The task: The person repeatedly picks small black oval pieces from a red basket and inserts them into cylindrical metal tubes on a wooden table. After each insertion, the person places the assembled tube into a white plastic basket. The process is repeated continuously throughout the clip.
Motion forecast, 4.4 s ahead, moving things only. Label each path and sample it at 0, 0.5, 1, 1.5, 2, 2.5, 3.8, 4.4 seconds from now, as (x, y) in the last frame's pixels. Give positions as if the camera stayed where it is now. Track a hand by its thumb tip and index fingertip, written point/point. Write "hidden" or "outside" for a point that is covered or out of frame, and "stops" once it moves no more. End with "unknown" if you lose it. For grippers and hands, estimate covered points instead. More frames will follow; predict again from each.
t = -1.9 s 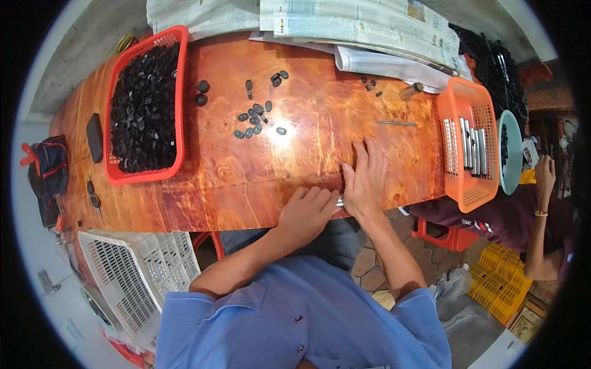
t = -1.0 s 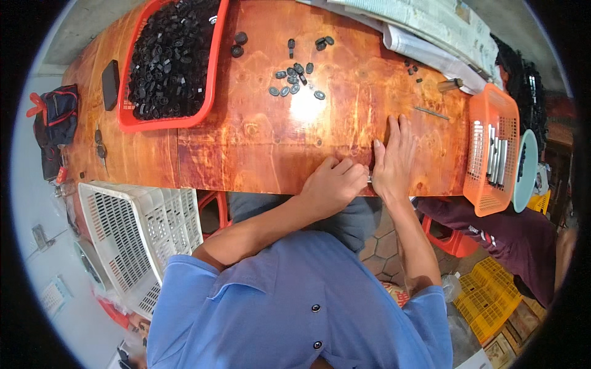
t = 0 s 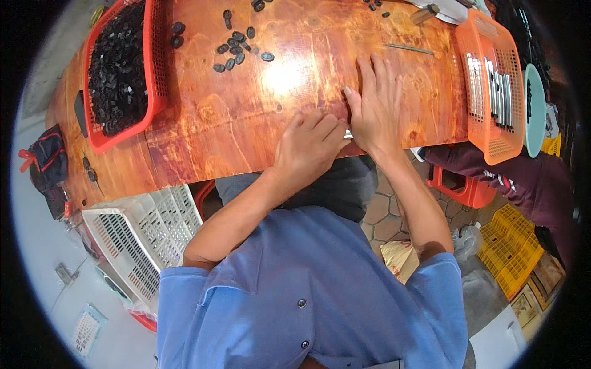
shiny metal tube: (346, 135) (342, 132) (339, 116) (304, 128) (295, 131) (278, 126) (289, 126) (296, 122)
black oval plastic piece: hidden hidden hidden hidden hidden (272, 117) (291, 121) (305, 127)
left hand: (344, 146)/(343, 129) (341, 142)/(339, 126) (344, 121)/(339, 101) (300, 104)/(325, 114) (285, 103)/(311, 121) (263, 98)/(295, 113) (295, 129)/(298, 101) (302, 138)/(290, 100)
right hand: (348, 89)/(364, 59) (345, 89)/(364, 59) (382, 78)/(385, 63) (376, 76)/(375, 67) (376, 76)/(374, 70) (373, 79)/(374, 71) (325, 124)/(323, 109) (311, 120)/(313, 102)

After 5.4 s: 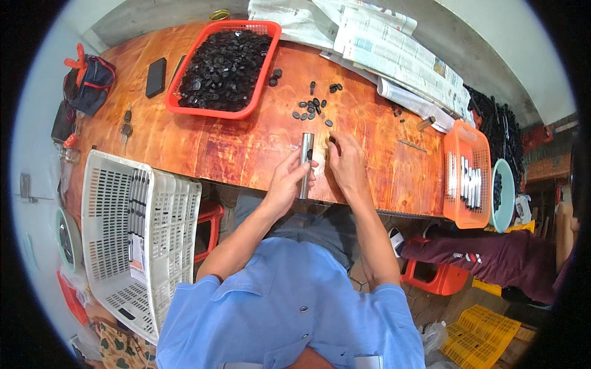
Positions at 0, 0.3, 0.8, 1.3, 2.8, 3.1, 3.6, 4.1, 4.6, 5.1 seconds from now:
shiny metal tube: (305, 166) (300, 166) (303, 165) (304, 167) (303, 166) (303, 167) (305, 168) (305, 169) (301, 175) (311, 216)
black oval plastic piece: (312, 85) (312, 85) hidden hidden (343, 142) (340, 145) (309, 158) (311, 157) hidden hidden
left hand: (307, 162)/(310, 148) (302, 163)/(305, 153) (304, 161)/(309, 150) (302, 160)/(309, 149) (302, 160)/(307, 148) (302, 160)/(308, 148) (304, 163)/(311, 148) (306, 164)/(312, 149) (302, 163)/(310, 160) (321, 192)/(329, 207)
right hand: (334, 143)/(334, 135) (342, 105)/(340, 100) (316, 89)/(319, 86) (348, 126)/(348, 121) (346, 145)/(349, 137) (341, 148)/(345, 141) (315, 164)/(316, 152) (315, 165)/(318, 154) (311, 171)/(312, 161) (325, 184)/(322, 179)

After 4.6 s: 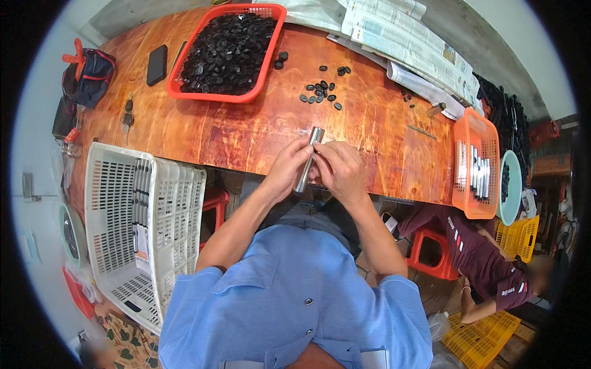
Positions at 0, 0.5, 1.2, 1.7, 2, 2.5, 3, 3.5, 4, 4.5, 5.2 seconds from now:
shiny metal tube: (308, 161) (319, 202) (309, 208) (306, 206) (312, 196) (321, 154) (322, 157) (323, 159) (324, 161) (323, 164) (321, 166)
left hand: (310, 148)/(319, 145) (330, 178)/(337, 194) (317, 191)/(326, 198) (313, 190)/(318, 205) (318, 196)/(317, 194) (314, 165)/(323, 146) (316, 165)/(323, 148) (319, 167)/(323, 150) (319, 170)/(322, 155) (321, 171)/(322, 156) (319, 176)/(322, 160)
right hand: (320, 156)/(321, 145) (334, 169)/(331, 164) (325, 176)/(323, 163) (318, 180)/(314, 172) (325, 181)/(321, 171) (337, 154)/(334, 145) (340, 159)/(339, 151) (338, 164)/(339, 156) (332, 135)/(338, 132) (329, 131)/(340, 121) (329, 135)/(342, 119)

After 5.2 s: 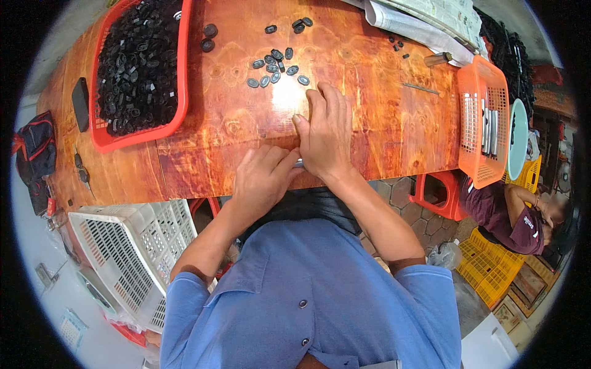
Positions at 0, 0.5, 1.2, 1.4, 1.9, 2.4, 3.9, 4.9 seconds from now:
shiny metal tube: (298, 162) (293, 157) (286, 152) (294, 155) (270, 158) (277, 164) (277, 157) (247, 114)
black oval plastic piece: hidden hidden hidden hidden (270, 145) hidden (276, 142) (293, 83)
left hand: (299, 172)/(298, 153) (292, 163)/(292, 146) (293, 160)/(290, 143) (297, 161)/(295, 144) (259, 133)/(285, 130) (273, 138)/(292, 144) (264, 128)/(295, 133) (258, 94)/(251, 93)
right hand: (300, 117)/(313, 92) (295, 112)/(311, 83) (291, 108)/(306, 79) (304, 107)/(309, 89) (334, 104)/(333, 98) (331, 105)/(331, 102) (328, 108)/(328, 105) (327, 109)/(328, 107)

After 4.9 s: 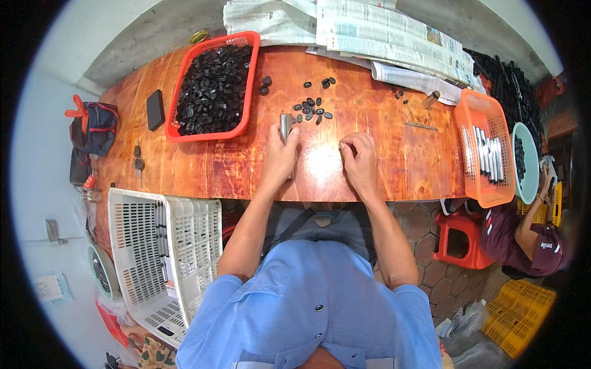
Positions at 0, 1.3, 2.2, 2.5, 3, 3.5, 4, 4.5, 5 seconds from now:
shiny metal tube: (286, 143) (312, 165) (322, 172) (318, 176) (325, 199) (325, 200) (332, 188) (346, 167) (347, 175)
black oval plastic piece: (332, 80) (349, 134) (318, 162) hidden hidden hidden (336, 185) hidden hidden
left hand: (296, 128)/(291, 129) (312, 158)/(318, 146) (324, 168)/(330, 147) (319, 161)/(328, 156) (331, 177)/(341, 191) (334, 181)/(343, 193) (336, 188)/(341, 185) (338, 178)/(345, 159) (339, 183)/(345, 166)
right hand: (345, 145)/(347, 144) (352, 137)/(355, 130) (330, 167)/(330, 156) (327, 169)/(326, 159) (338, 167)/(335, 161) (338, 170)/(339, 158) (349, 167)/(349, 152) (362, 164)/(358, 158) (364, 176)/(361, 167)

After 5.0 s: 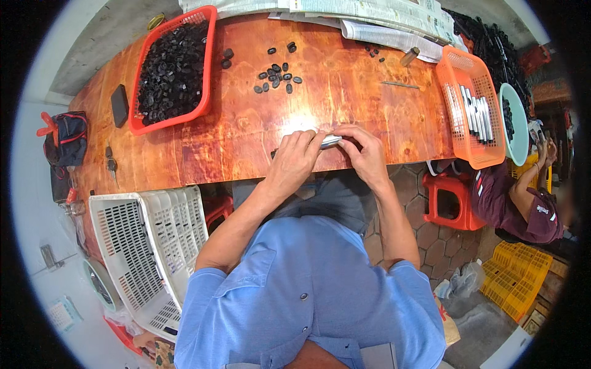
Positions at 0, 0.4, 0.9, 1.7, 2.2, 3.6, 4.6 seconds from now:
shiny metal tube: (324, 142) (325, 146) (325, 150) (323, 155) (324, 157) (299, 137) (297, 130)
left hand: (316, 152)/(321, 133) (320, 155)/(324, 138) (321, 156)/(323, 142) (318, 166)/(322, 147) (316, 165)/(321, 148) (294, 113)/(313, 121) (288, 104)/(306, 113)
right hand: (343, 141)/(339, 133) (344, 147)/(342, 140) (323, 113)/(333, 97) (327, 119)/(338, 97) (327, 123)/(337, 99) (324, 114)/(324, 110) (325, 109)/(325, 108)

